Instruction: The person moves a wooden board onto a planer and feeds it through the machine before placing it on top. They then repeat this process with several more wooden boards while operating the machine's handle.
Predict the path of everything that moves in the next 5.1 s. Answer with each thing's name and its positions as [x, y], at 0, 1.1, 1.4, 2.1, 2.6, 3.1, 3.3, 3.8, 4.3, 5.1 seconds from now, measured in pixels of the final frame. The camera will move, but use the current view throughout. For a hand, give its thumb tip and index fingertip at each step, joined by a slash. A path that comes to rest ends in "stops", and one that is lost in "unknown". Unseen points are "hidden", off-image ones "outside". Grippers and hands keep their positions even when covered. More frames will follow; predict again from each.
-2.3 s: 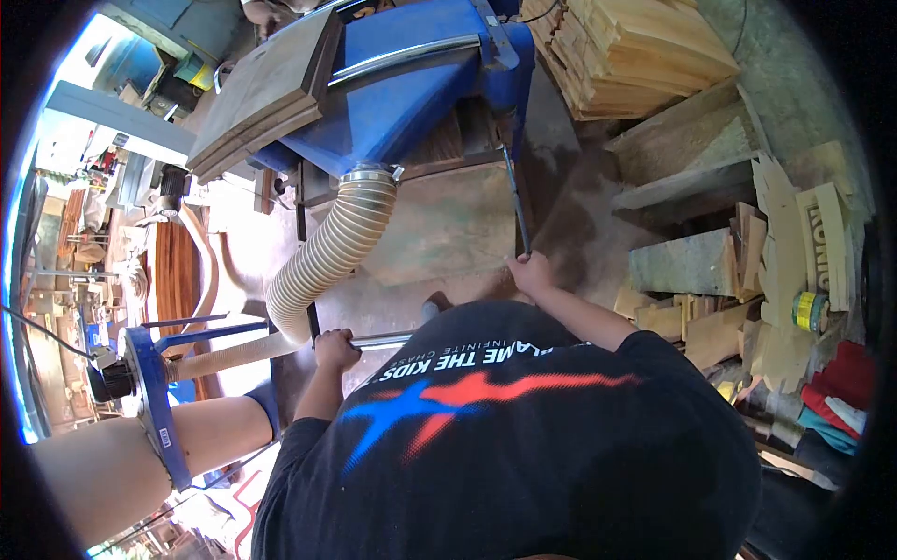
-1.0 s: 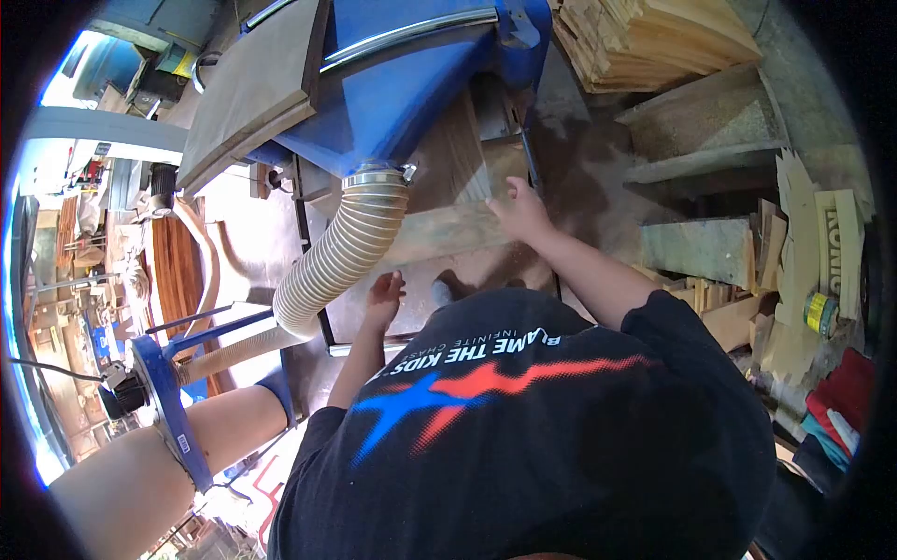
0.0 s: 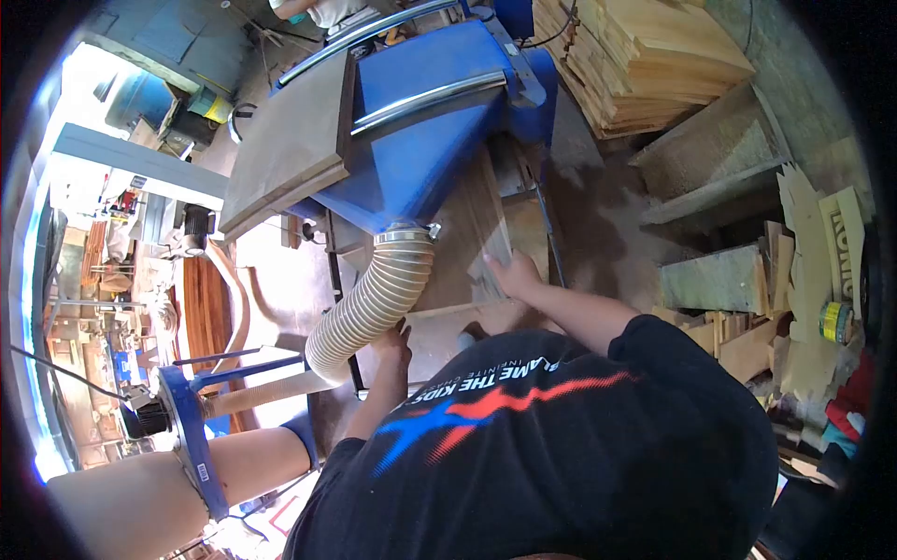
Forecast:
wide gray-brown wooden board: [451, 252] [573, 250] [593, 241] [551, 120] [475, 72] [472, 66] [472, 66] [472, 66] [472, 66] [489, 59]
left hand: [381, 312]/[377, 309] [501, 319]/[484, 305] [519, 312]/[500, 295] [462, 184]/[470, 185] [404, 125]/[416, 133] [425, 245]/[432, 238] [459, 329]/[462, 325] [451, 380]/[441, 379] stops
right hand: [486, 259]/[507, 258] [625, 330]/[624, 328] [640, 340]/[633, 336] [663, 190]/[639, 189] [573, 40]/[573, 67] [627, 127]/[609, 144] [582, 262]/[595, 259] [549, 321]/[567, 299] [548, 144]/[539, 148] [560, 68]/[558, 73]

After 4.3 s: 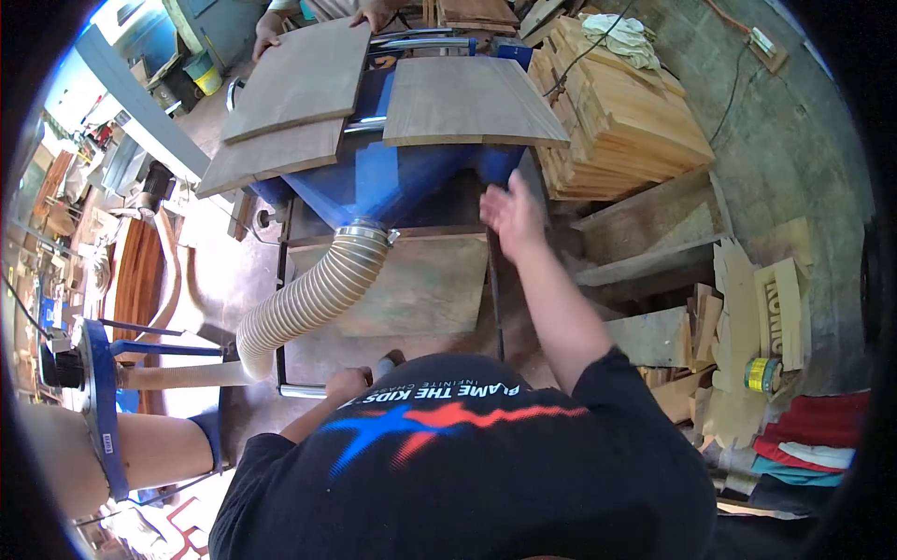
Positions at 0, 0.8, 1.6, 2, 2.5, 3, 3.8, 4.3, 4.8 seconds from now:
wide wooden board with dark knot: [301, 77] [301, 77] [301, 77] [301, 77] [301, 77] [343, 268] [358, 272] [394, 291] [495, 322]
left hand: [379, 386]/[367, 384] [381, 381]/[368, 382] [382, 380]/[368, 383] [381, 379]/[368, 382] [349, 330]/[345, 332] [332, 318]/[334, 316] [325, 314]/[317, 301] [341, 345]/[343, 343] [427, 345]/[419, 327]
right hand: [513, 179]/[503, 183] [539, 121]/[535, 126] [480, 324]/[507, 301] [474, 324]/[498, 292] [479, 322]/[502, 297] [447, 298]/[464, 280] [427, 264]/[448, 271] [459, 319]/[472, 327] [536, 402]/[525, 411]

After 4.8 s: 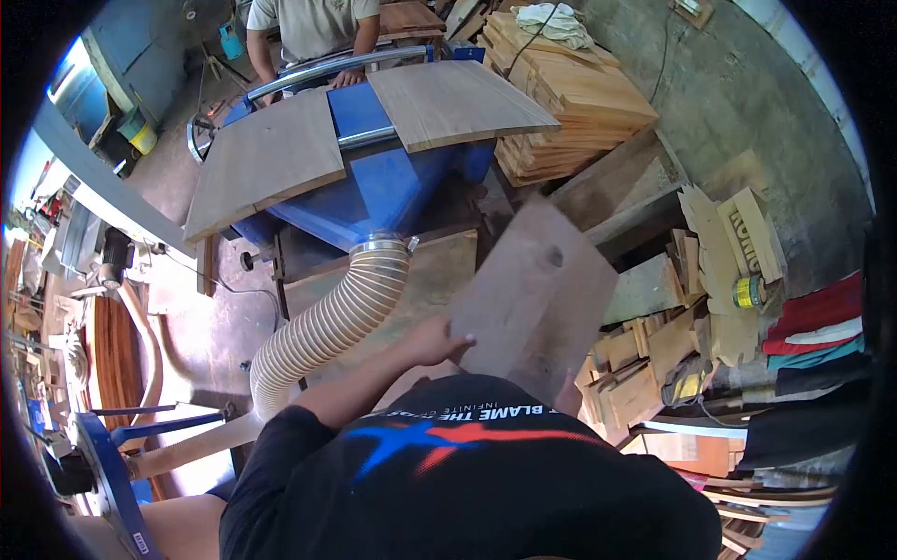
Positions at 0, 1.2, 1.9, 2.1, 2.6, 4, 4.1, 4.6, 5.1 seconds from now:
wide wooden board with dark knot: [530, 301] [479, 113] [462, 95] [446, 98] stops
wide plain wooden board: [269, 161] [269, 161] [269, 161] [269, 161] [269, 161] [269, 161] [269, 161] [372, 271] [367, 276]
left hand: [470, 341]/[453, 327] [461, 174]/[412, 142] [443, 133]/[404, 112] [434, 164]/[392, 128] [377, 413]/[364, 412] [370, 404]/[364, 411] [371, 402]/[362, 407] [333, 337]/[339, 331] [325, 330]/[325, 320]
right hand: [570, 368]/[560, 381] [639, 129]/[612, 127] [574, 78]/[557, 93] [581, 112]/[573, 115] [508, 314]/[521, 310] [504, 319]/[513, 322] [504, 319]/[514, 321] [477, 286]/[492, 265] [430, 252]/[451, 258]

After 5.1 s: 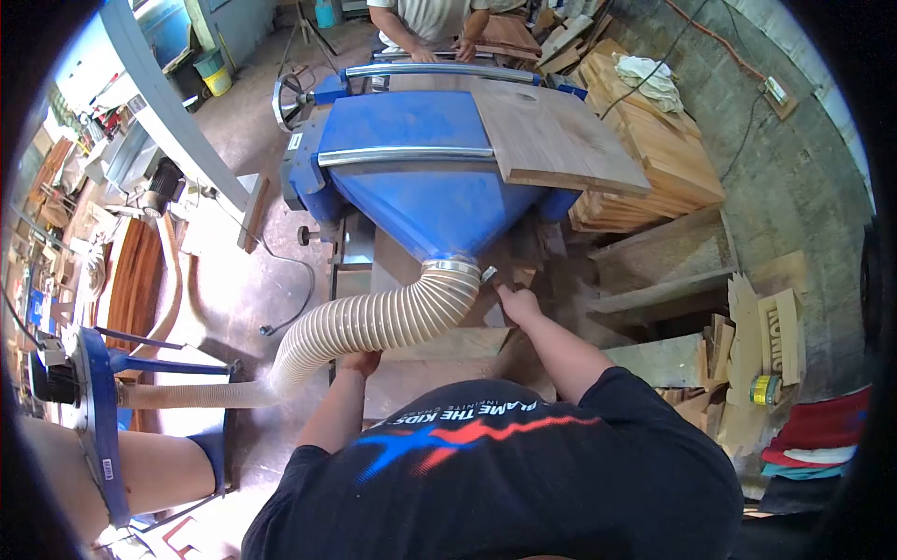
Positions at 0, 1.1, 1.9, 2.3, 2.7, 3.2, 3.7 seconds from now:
wide plain wooden board: [428, 287] [511, 342] [627, 277] [606, 201] [579, 163] [560, 135] [558, 132]
left hand: [370, 328]/[371, 317] [427, 380]/[408, 374] [561, 324]/[538, 303] [560, 234]/[547, 239] [553, 209]/[506, 160] [545, 161]/[506, 131] [418, 384]/[415, 378]
right hand: [495, 282]/[511, 291] [544, 382]/[546, 390] [674, 356]/[661, 355] [712, 221]/[673, 237] [714, 206]/[695, 197] [668, 145]/[659, 162] [567, 332]/[584, 327]

